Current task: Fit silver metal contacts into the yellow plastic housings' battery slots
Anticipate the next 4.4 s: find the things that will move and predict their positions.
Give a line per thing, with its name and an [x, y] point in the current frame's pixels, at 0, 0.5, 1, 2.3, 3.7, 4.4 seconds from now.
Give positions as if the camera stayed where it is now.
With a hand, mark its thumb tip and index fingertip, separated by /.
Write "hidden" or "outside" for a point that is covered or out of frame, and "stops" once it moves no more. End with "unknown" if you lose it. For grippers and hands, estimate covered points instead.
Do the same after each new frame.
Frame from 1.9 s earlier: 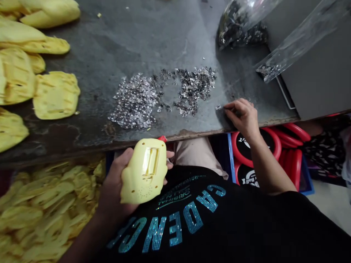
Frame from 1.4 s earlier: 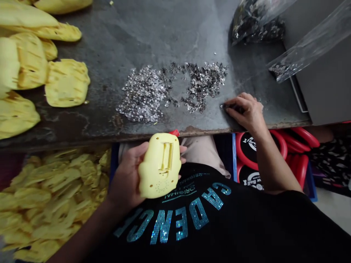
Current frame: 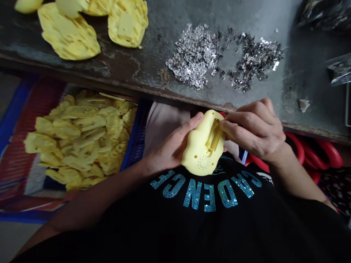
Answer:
yellow plastic housing: [204, 143] [205, 143] [207, 143] hidden [175, 117] [180, 120]
small silver metal contact: [218, 121] [219, 122] [220, 128] hidden hidden hidden
small silver metal contact: hidden hidden hidden hidden [216, 95] [218, 108]
right hand: [221, 131]/[214, 128] [225, 131]/[215, 121] [218, 131]/[213, 117] [208, 89]/[204, 85] [229, 97]/[226, 99] [223, 107]/[223, 109]

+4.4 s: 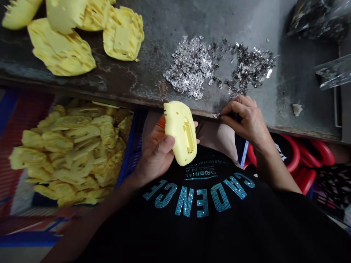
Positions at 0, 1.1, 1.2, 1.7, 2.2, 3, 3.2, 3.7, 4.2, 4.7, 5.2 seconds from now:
yellow plastic housing: [181, 132] [201, 146] [200, 147] [205, 152] [205, 147] [210, 151] [212, 150] [210, 138] [184, 121] [197, 127] [203, 140]
small silver metal contact: [216, 115] [210, 136] [209, 138] [210, 146] [209, 146] hidden hidden hidden hidden hidden hidden
small silver metal contact: hidden hidden hidden hidden hidden hidden hidden hidden hidden [216, 117] [209, 129]
left hand: [168, 135]/[182, 116] [181, 135]/[212, 135] [184, 134]/[215, 134] [200, 141]/[219, 130] [197, 138]/[207, 124] [206, 147]/[211, 131] [208, 154]/[207, 132] [207, 147]/[204, 136] [176, 125]/[182, 104] [189, 129]/[195, 106] [196, 146]/[199, 122]
right hand: [222, 114]/[221, 116] [211, 139]/[210, 136] [210, 140]/[209, 139] [207, 149]/[215, 141] [210, 145]/[219, 145] [216, 148]/[211, 128] [212, 149]/[207, 123] [213, 138]/[218, 110] [220, 83]/[220, 85] [217, 116]/[220, 117] [213, 127]/[216, 128]

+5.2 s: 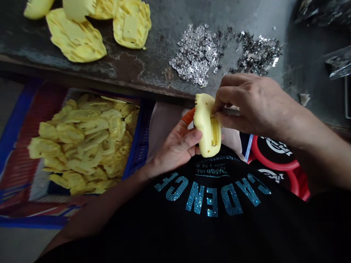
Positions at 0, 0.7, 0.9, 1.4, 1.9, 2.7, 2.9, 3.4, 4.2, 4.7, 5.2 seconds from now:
yellow plastic housing: [132, 23] [132, 23] [132, 23] [132, 23] [132, 23] [129, 23] [130, 1] [192, 146] [197, 120] [195, 121] [196, 125]
left hand: [201, 128]/[204, 109] [190, 119]/[209, 115] [198, 122]/[213, 114] [202, 124]/[211, 109] [207, 147]/[206, 119] unknown
right hand: [217, 112]/[220, 113] [217, 114]/[213, 116] [217, 117]/[216, 118] [218, 122]/[218, 107] [209, 125]/[209, 94] [141, 46]/[143, 51] [143, 13]/[148, 21] [213, 147]/[213, 145] [251, 91]/[244, 90] [249, 85]/[245, 86] [250, 93]/[245, 95]

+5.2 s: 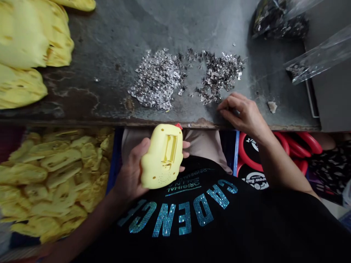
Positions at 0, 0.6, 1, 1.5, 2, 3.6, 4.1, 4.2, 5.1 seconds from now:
yellow plastic housing: [162, 156] [168, 155] [179, 161] [173, 170] [176, 172] [112, 146] [159, 160] [163, 163] [170, 172]
small silver metal contact: [218, 109] [224, 111] [201, 131] [184, 143] [189, 146] hidden hidden hidden hidden
small silver metal contact: hidden hidden hidden hidden hidden [190, 126] [186, 135] [176, 144] [177, 154]
left hand: [145, 135]/[179, 135] [152, 128]/[184, 131] [170, 135]/[196, 136] [167, 140]/[200, 142] [171, 140]/[203, 141] [118, 179]/[133, 126] [145, 146]/[180, 138] [150, 145]/[186, 141] [159, 157]/[184, 146]
right hand: [220, 109]/[217, 110] [227, 113]/[226, 112] [208, 136]/[206, 135] [191, 150]/[186, 148] [197, 157]/[186, 154] [191, 134]/[189, 134] [187, 136]/[188, 137] [178, 146]/[180, 147] [179, 154]/[184, 156]

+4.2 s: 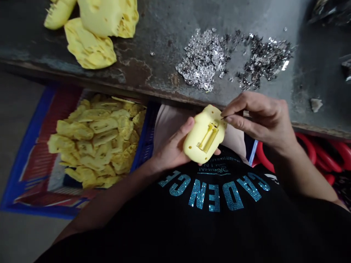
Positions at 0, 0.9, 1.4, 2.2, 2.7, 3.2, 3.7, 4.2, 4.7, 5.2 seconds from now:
yellow plastic housing: [205, 134] [213, 140] [212, 139] [209, 134] [199, 115] [195, 110] [205, 129] [209, 133] [209, 131] [212, 135]
small silver metal contact: [222, 118] [218, 129] [218, 127] hidden hidden hidden hidden hidden hidden hidden
small silver metal contact: hidden hidden hidden hidden hidden [224, 94] [214, 120] [215, 123] [219, 123] [220, 129]
left hand: [196, 116]/[220, 122] [207, 126]/[220, 125] [204, 123]/[223, 124] [210, 145]/[209, 130] [192, 117]/[198, 102] [171, 101]/[203, 103] [188, 120]/[213, 118] [194, 120]/[223, 117] [190, 119]/[217, 121] [199, 129]/[213, 116]
right hand: [224, 121]/[225, 122] [221, 129]/[225, 132] [229, 124]/[224, 128] [215, 128]/[216, 108] [234, 86]/[234, 76] [225, 92]/[223, 94] [220, 123]/[217, 122] [221, 130]/[216, 131] [229, 125]/[222, 127] [218, 132]/[222, 133]

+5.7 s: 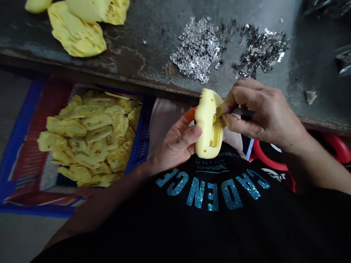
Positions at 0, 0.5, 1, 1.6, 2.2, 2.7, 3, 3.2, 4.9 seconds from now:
yellow plastic housing: [209, 124] [209, 123] [210, 125] [207, 125] [210, 130] [219, 131] [204, 113] [156, 107] hidden
left hand: [196, 123]/[208, 107] [200, 123]/[208, 109] [200, 120]/[213, 107] [195, 117]/[215, 116] [200, 126]/[215, 117] [220, 152]/[212, 113] [200, 138]/[198, 114] [156, 124]/[156, 113] outside
right hand: [226, 116]/[227, 119] [221, 116]/[223, 118] [217, 114]/[218, 117] [224, 123]/[214, 119] [227, 124]/[219, 118] [217, 129]/[216, 98] [204, 116]/[200, 78] [164, 102]/[130, 67] [229, 99]/[233, 103]

